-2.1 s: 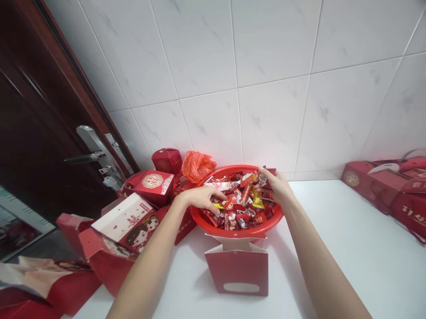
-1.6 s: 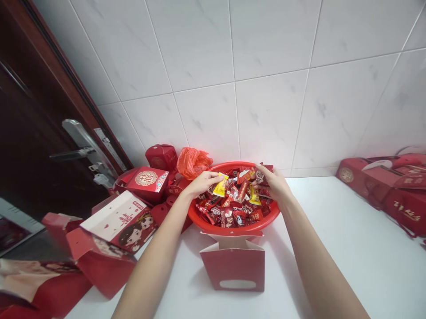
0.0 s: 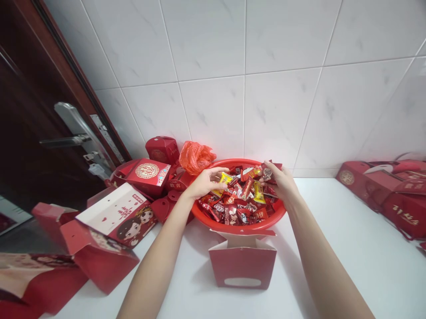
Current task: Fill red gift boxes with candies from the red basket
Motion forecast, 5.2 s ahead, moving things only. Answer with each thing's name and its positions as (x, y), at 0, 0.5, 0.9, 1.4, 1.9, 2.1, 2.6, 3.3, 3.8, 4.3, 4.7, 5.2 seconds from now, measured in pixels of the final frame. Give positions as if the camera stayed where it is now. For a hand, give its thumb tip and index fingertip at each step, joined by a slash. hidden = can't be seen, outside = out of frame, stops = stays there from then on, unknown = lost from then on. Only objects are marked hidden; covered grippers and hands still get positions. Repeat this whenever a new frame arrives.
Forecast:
handful of red wrapped candies: (271, 174) (271, 174) (270, 174) (270, 174) (270, 173) (270, 173) (270, 174) (265, 174) (256, 176) (257, 178) stops
orange-red wrapped candy: hidden hidden hidden hidden hidden hidden hidden (225, 194) (242, 177) hidden hidden hidden
left hand: (229, 189)/(230, 172) (219, 178)/(222, 176) (210, 197)/(224, 194) (219, 215)/(222, 212) (225, 184)/(228, 180) (222, 181)/(226, 178) (210, 208)/(229, 206) (229, 187)/(222, 194) (246, 172)/(241, 178) (217, 203)/(225, 206) (216, 203)/(223, 199) (217, 206)/(225, 197)
right hand: (260, 159)/(263, 169) (261, 160)/(263, 169) (262, 161)/(262, 169) (261, 160)/(263, 168) (261, 161)/(262, 169) (261, 161)/(263, 169) (261, 160)/(263, 169) (260, 160)/(258, 170) (245, 176)/(244, 173) (245, 178)/(245, 172) (247, 178)/(249, 175) (248, 178)/(250, 175)

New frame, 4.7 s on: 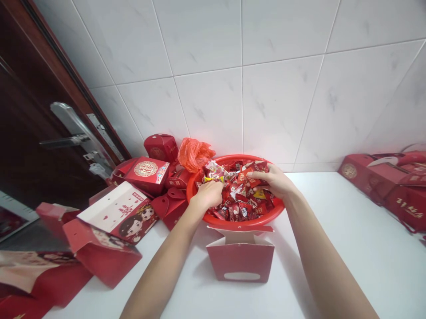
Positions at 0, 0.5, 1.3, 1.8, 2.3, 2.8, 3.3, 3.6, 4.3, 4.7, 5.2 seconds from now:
handful of red wrapped candies: (257, 174) (257, 174) (255, 173) (249, 172) (270, 160) (259, 210) (253, 217) (246, 221) (248, 215) hidden hidden
red candy with round white label: hidden hidden (224, 180) (234, 175) (253, 166) (244, 226) hidden hidden hidden hidden hidden
left hand: (216, 199)/(222, 195) (217, 203)/(224, 193) (227, 166)/(214, 178) (235, 161)/(228, 176) (224, 254)/(220, 259) (243, 245)/(238, 232) (242, 256)/(239, 231) (239, 252)/(244, 225) (239, 251)/(239, 231) (240, 250)/(236, 233) (237, 239)/(241, 224)
right hand: (246, 175)/(247, 171) (246, 174)/(249, 171) (243, 176)/(244, 170) (240, 180)/(237, 170) (262, 172)/(263, 158) (270, 230)/(252, 219) (256, 237)/(248, 233) (238, 243)/(238, 231) (237, 232)/(241, 232) (242, 234)/(244, 245) (245, 215)/(247, 219)

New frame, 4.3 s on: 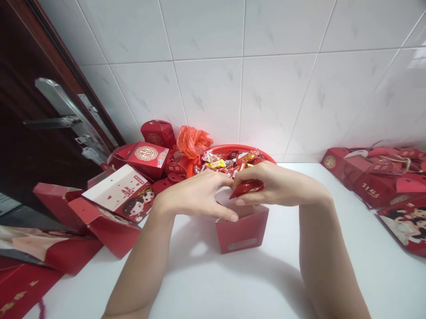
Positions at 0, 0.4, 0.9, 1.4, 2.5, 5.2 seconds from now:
left hand: (238, 216)/(238, 204) (239, 216)/(235, 205) (236, 208)/(239, 199) (226, 207)/(239, 197) (229, 206)/(234, 203) (138, 212)/(140, 207)
right hand: (237, 202)/(240, 202) (241, 204)/(242, 213) (245, 188)/(245, 192) (252, 204)/(245, 184) (257, 218)/(248, 196) (338, 226)/(336, 220)

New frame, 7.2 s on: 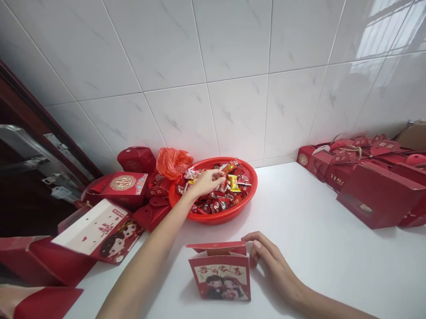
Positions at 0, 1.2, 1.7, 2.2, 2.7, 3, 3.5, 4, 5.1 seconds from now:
handful of red and brown wrapped candies: (220, 175) (227, 169) (227, 168) (231, 167) (226, 168) (225, 168) (222, 174) (225, 171) (225, 167)
left hand: (225, 180)/(225, 179) (230, 190)/(224, 191) (230, 200)/(232, 192) (225, 181)/(223, 183) (221, 173)/(219, 178) (219, 173)/(217, 178) (223, 173)/(221, 179) (215, 169)/(216, 179) (218, 181)/(221, 178)

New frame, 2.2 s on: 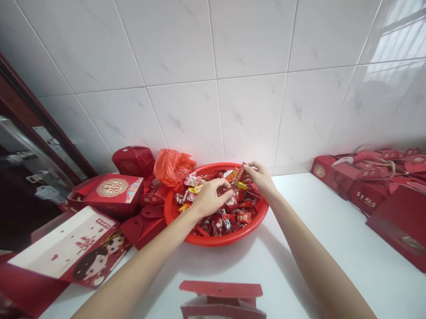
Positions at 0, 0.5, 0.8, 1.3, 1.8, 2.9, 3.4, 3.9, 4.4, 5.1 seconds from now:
handful of red and brown wrapped candies: (240, 175) (234, 176) (233, 177) (230, 183) (232, 180) (233, 175) (231, 179) (233, 178) (236, 175) (236, 176)
left hand: (232, 191)/(230, 194) (228, 182)/(225, 187) (226, 182)/(223, 187) (230, 182)/(228, 189) (221, 177)/(221, 188) (223, 191)/(227, 187) (221, 182)/(222, 181) (223, 200)/(223, 179) (225, 195)/(220, 173) (226, 190)/(225, 188)
right hand: (239, 164)/(245, 169) (229, 178)/(236, 183) (227, 180)/(230, 185) (225, 194)/(221, 182) (228, 182)/(232, 184) (229, 174)/(230, 177) (223, 188)/(228, 182) (230, 181)/(232, 177) (232, 177)/(235, 174) (232, 178)/(234, 178)

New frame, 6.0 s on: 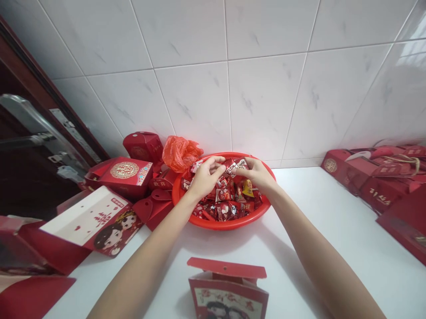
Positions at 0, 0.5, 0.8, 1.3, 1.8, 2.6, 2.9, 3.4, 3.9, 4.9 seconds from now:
handful of red and brown wrapped candies: (238, 167) (245, 162) (245, 162) (243, 165) (241, 166) (245, 165) stops
long pink and white candy packet: hidden hidden hidden hidden hidden (200, 167) (205, 152) (212, 184) (212, 184) hidden
red candy with circle pattern: hidden (235, 185) (236, 185) (231, 168) (233, 164) hidden hidden hidden hidden hidden
red and white wrapped candy: hidden hidden hidden hidden hidden hidden hidden (203, 167) (214, 155) (227, 171)
left hand: (226, 167)/(226, 162) (232, 188)/(234, 178) (236, 198)/(237, 177) (227, 167)/(226, 173) (219, 157)/(218, 160) (201, 173)/(204, 168) (202, 158)/(198, 157) (201, 164)/(202, 164) (216, 153)/(211, 152) (230, 177)/(226, 160)
right hand: (231, 170)/(234, 167) (242, 166)/(244, 162) (243, 164)/(244, 162) (239, 164)/(242, 163) (232, 169)/(235, 163) (239, 161)/(242, 162) (240, 160)/(241, 161) (240, 161)/(241, 160) (237, 164)/(238, 163) (234, 164)/(235, 163)

